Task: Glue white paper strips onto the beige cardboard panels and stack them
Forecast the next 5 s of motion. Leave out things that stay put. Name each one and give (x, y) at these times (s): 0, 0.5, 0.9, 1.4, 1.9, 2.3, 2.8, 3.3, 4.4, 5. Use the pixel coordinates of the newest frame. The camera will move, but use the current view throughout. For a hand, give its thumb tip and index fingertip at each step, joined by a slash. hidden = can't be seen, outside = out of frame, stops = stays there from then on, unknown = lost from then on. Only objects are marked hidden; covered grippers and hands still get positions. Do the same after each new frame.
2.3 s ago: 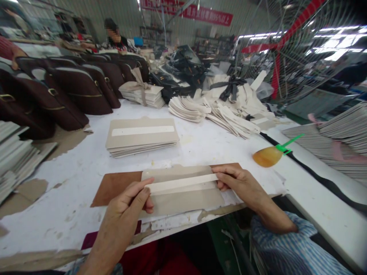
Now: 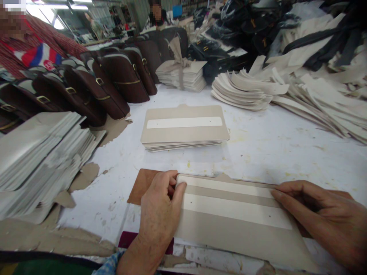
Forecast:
white paper strip: (225, 186) (222, 182) (220, 182) (220, 182) (222, 182) (226, 184) (220, 183) (225, 186) (239, 194) (239, 198)
beige cardboard panel: (232, 214) (232, 214) (232, 214) (232, 214) (232, 214) (232, 214) (232, 214) (232, 214) (244, 235) (243, 236)
left hand: (181, 183)/(180, 178) (185, 183)/(184, 182) (183, 183)/(183, 180) (182, 183)/(183, 182) (185, 184)/(185, 183) (203, 198)/(201, 181) (204, 196)/(200, 184) (171, 197)/(173, 182) (176, 205)/(181, 191) (179, 203)/(181, 200)
right hand: (276, 194)/(278, 198) (275, 188)/(276, 194) (275, 186)/(276, 192) (276, 187)/(276, 196) (280, 188)/(278, 196) (272, 206)/(256, 193) (250, 200)/(241, 187) (311, 236)/(294, 211) (321, 239)/(320, 205) (312, 240)/(308, 205)

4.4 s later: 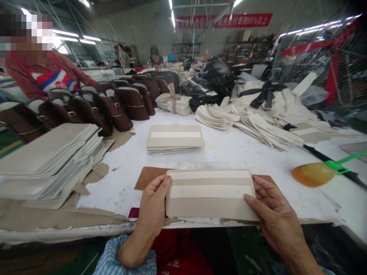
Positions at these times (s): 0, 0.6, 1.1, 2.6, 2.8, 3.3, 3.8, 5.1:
white paper strip: (209, 174) (209, 177) (208, 175) (241, 142) (233, 141) (229, 141) stops
beige cardboard panel: (210, 195) (210, 196) (210, 195) (242, 150) (234, 148) stops
left hand: (172, 176)/(174, 176) (174, 174)/(174, 180) (173, 173)/(173, 177) (195, 193)/(191, 184) (193, 193)/(192, 185) unknown
right hand: (246, 192)/(251, 180) (245, 195)/(248, 182) (246, 194)/(248, 180) (267, 135)/(265, 144) (256, 139)/(257, 144) (251, 141)/(256, 140) (229, 140)/(225, 141) (203, 138)/(197, 136)

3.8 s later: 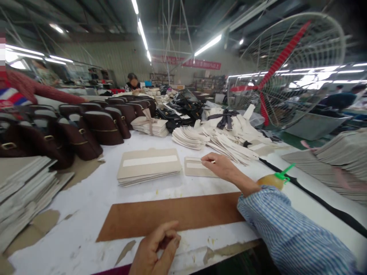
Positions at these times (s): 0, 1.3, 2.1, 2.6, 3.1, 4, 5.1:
beige cardboard panel: (150, 163) (149, 167) (175, 227) (177, 229) stops
glue bottle with green nozzle: (271, 182) (271, 182) (271, 182) (271, 182) (269, 181) (203, 194) (163, 195)
left hand: (176, 238)/(177, 226) (175, 241)/(179, 227) (192, 271)/(199, 263) (189, 246)/(185, 224) (186, 245)/(184, 224) (196, 252)/(188, 229) (196, 253)/(187, 236)
right hand: (203, 162)/(200, 163) (179, 164)/(174, 162) (216, 236)/(205, 233) (282, 190)/(317, 185) (261, 184)/(270, 177) (198, 202)/(203, 185) (162, 202)/(159, 190)

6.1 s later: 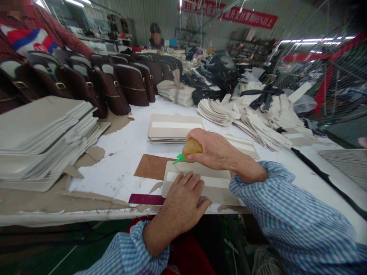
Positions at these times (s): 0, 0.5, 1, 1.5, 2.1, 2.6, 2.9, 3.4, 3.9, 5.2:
glue bottle with green nozzle: (193, 149) (193, 149) (205, 149) (201, 148) (211, 148) (217, 149) (228, 150) (247, 154) (267, 161) hidden
left hand: (210, 201)/(204, 187) (210, 201)/(205, 186) (209, 200)/(205, 186) (209, 201)/(205, 185) (209, 200)/(205, 184) (208, 201)/(205, 184) (208, 201)/(205, 184) (207, 199)/(203, 183) (206, 199)/(203, 182) (203, 196)/(203, 182)
right hand: (190, 156)/(189, 146) (190, 156)/(189, 145) (202, 157)/(200, 146) (196, 155)/(196, 144) (207, 156)/(206, 146) (211, 158)/(210, 148) (221, 157)/(222, 148) (238, 161)/(241, 152) (257, 166)/(260, 158) unknown

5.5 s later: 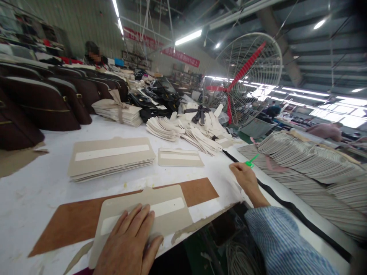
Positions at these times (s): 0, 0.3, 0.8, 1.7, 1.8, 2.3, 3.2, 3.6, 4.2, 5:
white paper strip: hidden hidden hidden (155, 197) (149, 228) (154, 203) (149, 200) (151, 199) (149, 198) (147, 197)
left hand: (156, 237)/(156, 215) (156, 236)/(155, 216) (155, 237)/(154, 216) (107, 230)/(107, 201) (103, 226)/(106, 208) (113, 212)/(108, 216) (104, 213)/(100, 204) (105, 213)/(105, 205) (110, 208)/(113, 209) (110, 206)/(111, 208)
right hand: (230, 166)/(228, 169) (209, 156)/(211, 153) (211, 156)/(214, 153) (192, 196)/(194, 206) (186, 216)/(190, 230) (182, 191)/(185, 192) (175, 190)/(180, 192) (177, 191)/(182, 192) (176, 190)/(180, 190) (179, 190)/(181, 196)

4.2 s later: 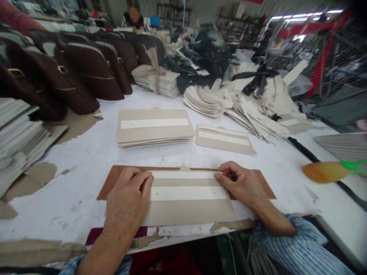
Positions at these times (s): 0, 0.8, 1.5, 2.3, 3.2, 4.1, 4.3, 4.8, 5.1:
beige cardboard panel: (187, 196) (187, 196) (187, 196) (187, 196) (190, 210) (232, 142) (228, 141) (224, 129) (223, 135)
white paper strip: (185, 175) (183, 174) (193, 176) (186, 176) (185, 178) (230, 132) (227, 132) (223, 121) (222, 128)
left hand: (149, 176)/(151, 177) (149, 175)/(150, 175) (167, 187)/(168, 175) (165, 183)/(161, 186) (142, 184)/(135, 170) (182, 204)/(180, 179) (185, 204)/(182, 183) (187, 209)/(187, 193) (189, 209)/(189, 196)
right hand: (216, 173)/(219, 174) (219, 175)/(220, 182) (228, 173)/(219, 174) (216, 179)/(212, 181) (232, 182)/(226, 174) (256, 130)/(258, 134) (252, 130)/(252, 133) (250, 119)/(247, 121) (245, 126)/(244, 126)

